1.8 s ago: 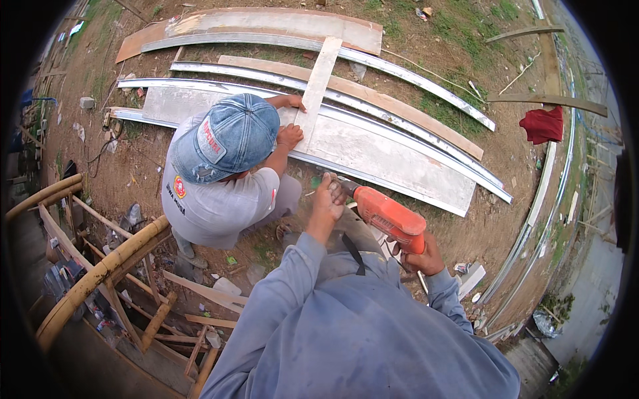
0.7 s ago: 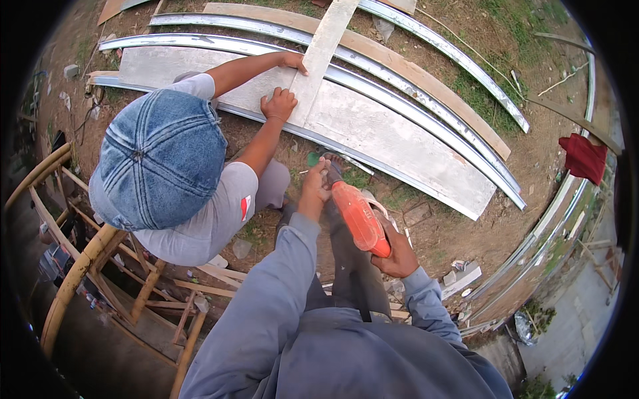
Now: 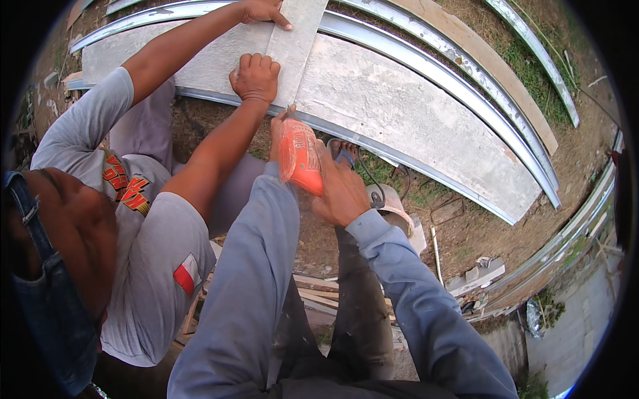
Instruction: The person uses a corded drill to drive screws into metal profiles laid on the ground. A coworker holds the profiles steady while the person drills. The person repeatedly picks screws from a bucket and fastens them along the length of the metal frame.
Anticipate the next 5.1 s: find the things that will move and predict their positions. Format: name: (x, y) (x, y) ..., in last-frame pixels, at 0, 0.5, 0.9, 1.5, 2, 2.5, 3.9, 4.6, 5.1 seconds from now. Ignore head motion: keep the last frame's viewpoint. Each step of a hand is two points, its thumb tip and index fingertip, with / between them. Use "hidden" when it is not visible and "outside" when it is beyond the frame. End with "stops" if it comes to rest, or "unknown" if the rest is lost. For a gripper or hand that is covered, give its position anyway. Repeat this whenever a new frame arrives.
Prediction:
orange corded drill: (299, 155) (283, 152) (278, 147) (270, 137) (271, 136) (272, 129) (392, 267) (350, 346) (361, 337)
left hand: (243, 67)/(257, 65) (236, 65)/(251, 63) (224, 66)/(239, 62) (235, 79)/(251, 76) (234, 86)/(250, 84) (228, 62)/(243, 61) (346, 297)/(357, 294) (308, 363)/(310, 358) (331, 354)/(328, 350)
right hand: (315, 193)/(322, 140) (297, 191)/(305, 140) (282, 184)/(306, 137) (273, 177)/(299, 134) (272, 178)/(301, 138) (272, 167)/(300, 129) (378, 310)/(404, 271) (328, 365)/(340, 355) (340, 352)/(350, 343)

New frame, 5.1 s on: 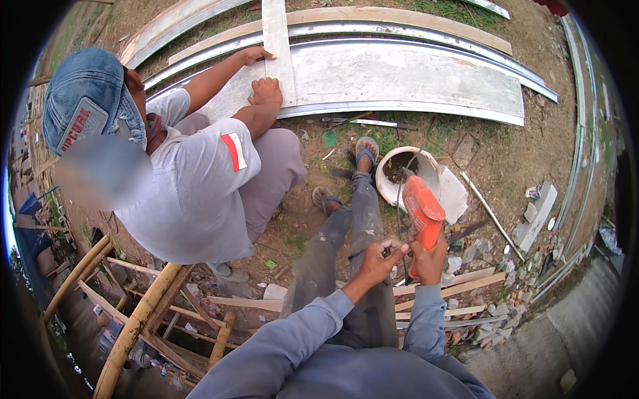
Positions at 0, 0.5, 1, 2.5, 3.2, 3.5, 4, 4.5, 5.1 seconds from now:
orange corded drill: (422, 209) (425, 160) (412, 129) (367, 131) (303, 128) (313, 134) (287, 118) (275, 118) (264, 96)
left hand: (406, 248)/(402, 250) (344, 127)/(354, 129) (344, 114)/(350, 114) (325, 106)/(334, 112) (290, 105)/(298, 108) (264, 108)/(273, 108) (233, 86)/(241, 79) (226, 93)/(236, 80) (234, 93)/(252, 103)
right hand: (414, 241)/(419, 228) (438, 200)/(436, 170) (434, 164)/(425, 138) (384, 147)/(386, 94) (345, 136)/(348, 107) (331, 127)/(334, 99) (304, 116)/(306, 92) (285, 119)/(286, 97) (270, 112)/(279, 92)

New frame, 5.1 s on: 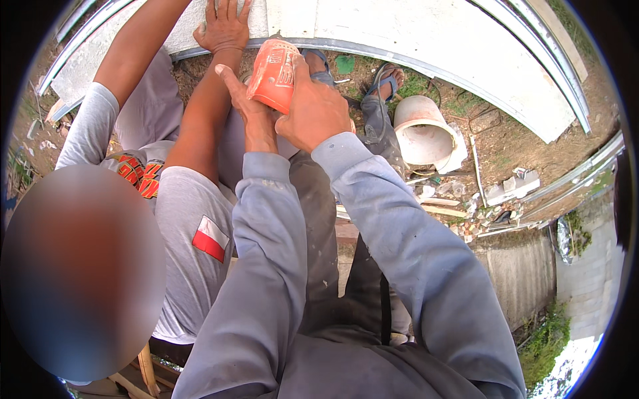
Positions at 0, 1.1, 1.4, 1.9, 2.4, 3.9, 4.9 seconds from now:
orange corded drill: (275, 75) (265, 59) (270, 54) (265, 60) (268, 56) (266, 51) (455, 246)
left hand: (211, 59)/(243, 53) (282, 62)/(268, 82) (285, 58)/(274, 74) (279, 68)/(270, 80) (283, 63)/(271, 77) (277, 55)/(273, 69) (446, 314)/(449, 305)
right hand: (288, 118)/(303, 64) (265, 101)/(302, 52) (279, 96)/(303, 53) (273, 103)/(298, 58) (274, 99)/(303, 58) (274, 93)/(295, 48) (446, 268)/(466, 242)

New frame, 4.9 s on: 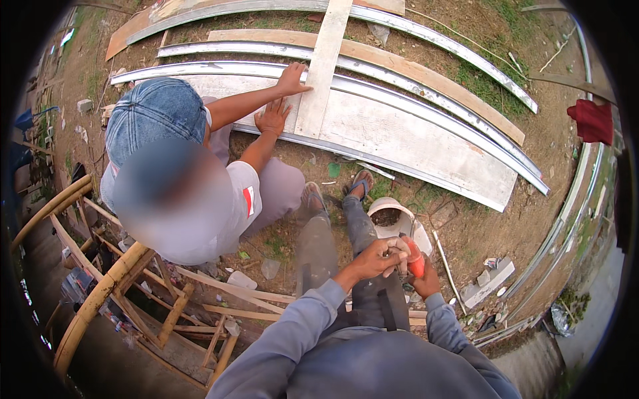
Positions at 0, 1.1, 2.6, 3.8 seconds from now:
orange corded drill: (412, 256) (352, 376) (329, 360) (316, 151)
left hand: (405, 255)/(407, 256) (280, 330)/(296, 333) (306, 272)/(318, 277) (302, 132)/(314, 131)
right hand: (410, 279)/(421, 253) (350, 396)/(357, 377) (339, 380)/(343, 365) (329, 161)/(326, 136)

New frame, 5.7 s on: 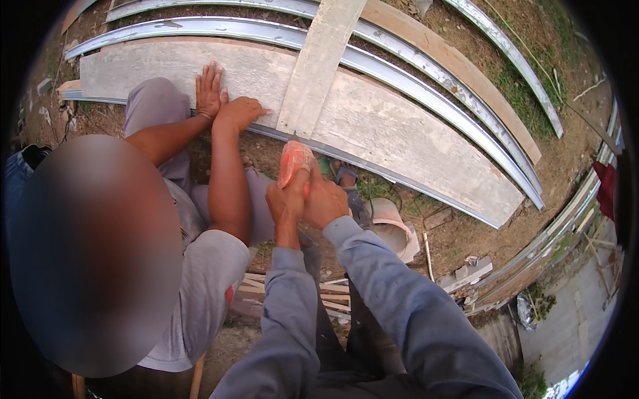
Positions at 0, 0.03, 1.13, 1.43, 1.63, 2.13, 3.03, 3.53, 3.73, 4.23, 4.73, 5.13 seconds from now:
orange corded drill: (296, 164) (295, 164) (375, 249) (381, 303) (353, 333) (344, 376) (377, 385) (386, 379) (389, 375) (379, 398) outside outside
left hand: (303, 169)/(298, 181) (302, 168)/(297, 181) (349, 279)/(358, 274) (348, 331)/(358, 326) (316, 371)/(325, 365) outside outside outside outside outside outside outside
right hand: (303, 198)/(316, 160) (302, 197)/(316, 159) (373, 286)/(394, 243) (372, 326)/(397, 301) (348, 349)/(370, 332) (336, 384)/(359, 374) (372, 390)/(390, 381) (382, 387)/(401, 373) (383, 384)/(403, 369) outside/(390, 394) outside outside

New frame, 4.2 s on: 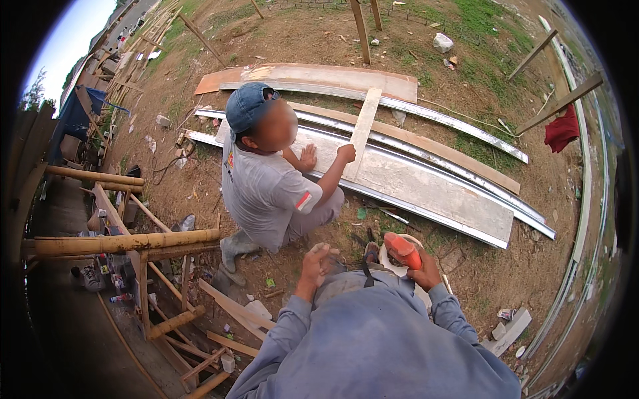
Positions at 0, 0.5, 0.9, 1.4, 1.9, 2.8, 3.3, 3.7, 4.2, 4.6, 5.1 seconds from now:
orange corded drill: (402, 250) (385, 252) (363, 270) (362, 258) (353, 273) (297, 336) (255, 359) (268, 346) (278, 336) (251, 330) (178, 279)
left hand: (326, 245)/(328, 247) (316, 245)/(318, 243) (311, 242)/(313, 241) (300, 234)/(304, 232) (296, 253)/(301, 251) (272, 328)/(274, 329) (252, 327)/(257, 328) (245, 322)/(250, 323) (252, 316)/(254, 316) (229, 318)/(231, 317) (173, 273)/(175, 273)
right hand: (408, 272)/(410, 245) (403, 282)/(396, 246) (390, 295)/(375, 257) (388, 285)/(372, 247) (371, 301)/(357, 266) (297, 359)/(284, 332) (272, 371)/(254, 350) (273, 369)/(258, 343) (276, 358)/(264, 330) (245, 345)/(233, 321) (170, 287)/(168, 267)

